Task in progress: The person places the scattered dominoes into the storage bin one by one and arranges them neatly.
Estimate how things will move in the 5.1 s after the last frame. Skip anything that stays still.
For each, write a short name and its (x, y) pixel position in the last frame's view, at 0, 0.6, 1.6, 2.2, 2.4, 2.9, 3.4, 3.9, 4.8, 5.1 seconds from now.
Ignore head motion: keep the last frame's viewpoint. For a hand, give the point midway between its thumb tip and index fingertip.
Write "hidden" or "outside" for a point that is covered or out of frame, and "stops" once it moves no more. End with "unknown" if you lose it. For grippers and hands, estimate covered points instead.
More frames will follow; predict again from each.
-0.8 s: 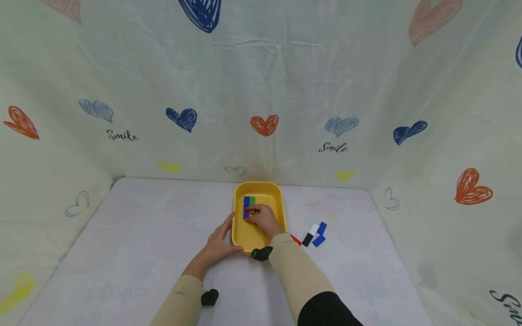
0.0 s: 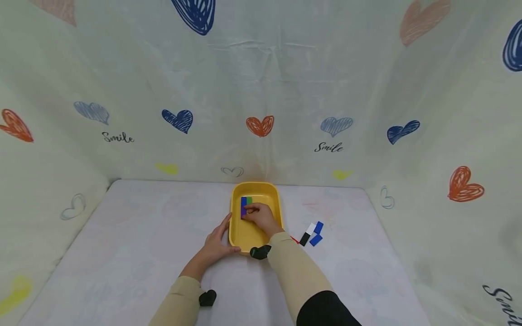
blue domino: (316, 240) (316, 240) (316, 240) (316, 240) (316, 240) (316, 240) (316, 240) (315, 237) (295, 222) (286, 215)
right hand: (240, 213) (250, 203) (296, 229) (315, 240) (316, 240) (314, 243) (315, 243) (313, 240) (292, 224) (283, 216)

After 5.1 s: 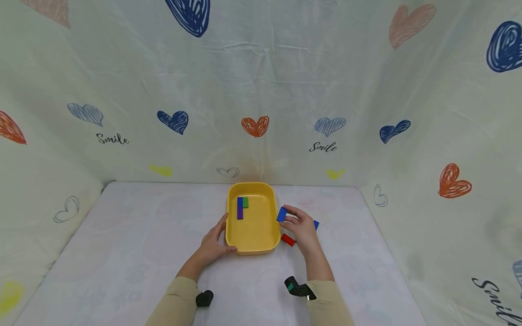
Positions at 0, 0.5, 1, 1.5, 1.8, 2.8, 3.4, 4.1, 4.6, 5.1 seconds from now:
blue domino: (281, 215) (265, 206) (255, 199) (249, 198) (245, 198) (246, 207) (246, 209) stops
right hand: (279, 215) (263, 206) (252, 199) (247, 199) (243, 199) (242, 209) (242, 211) stops

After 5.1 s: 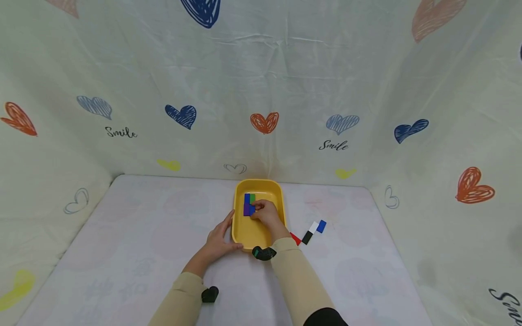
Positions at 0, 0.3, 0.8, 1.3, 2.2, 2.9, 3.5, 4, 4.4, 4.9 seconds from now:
right hand: (248, 213) (248, 213) (248, 213) (253, 207) (286, 221) (302, 239) (300, 242) (311, 234) (318, 233) (321, 231)

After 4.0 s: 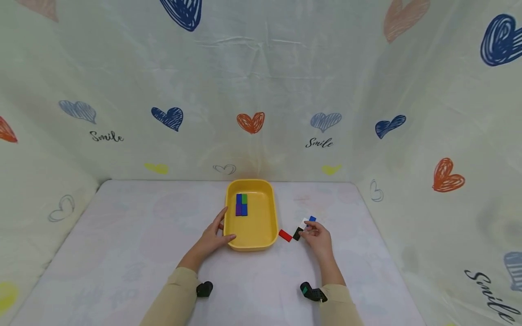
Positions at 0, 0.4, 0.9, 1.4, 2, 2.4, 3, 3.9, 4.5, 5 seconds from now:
blue domino: (312, 220) (312, 223) (311, 222) (311, 221) (311, 222) (310, 222) (308, 224) (282, 221) (258, 216) (245, 217)
right hand: (300, 230) (308, 229) (311, 227) (311, 225) (312, 225) (311, 225) (307, 227) (280, 223) (257, 217) (243, 219)

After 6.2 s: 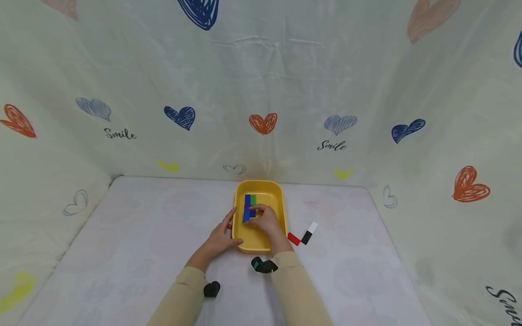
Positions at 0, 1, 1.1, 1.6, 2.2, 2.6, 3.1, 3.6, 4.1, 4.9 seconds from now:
right hand: (244, 216) (243, 226) (244, 226) (243, 226) (242, 225) (242, 225) (242, 225) (242, 225) (243, 220) (270, 228)

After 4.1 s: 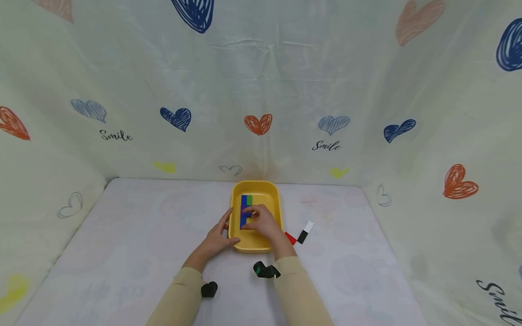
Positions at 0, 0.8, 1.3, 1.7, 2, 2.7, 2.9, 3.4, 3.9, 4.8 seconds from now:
red domino: (290, 238) (290, 238) (290, 238) (290, 238) (290, 238) (290, 237) (290, 237) (292, 237) (292, 234) (279, 220)
right hand: (239, 221) (267, 228) (284, 238) (289, 243) (290, 241) (288, 242) (288, 242) (291, 241) (292, 238) (277, 220)

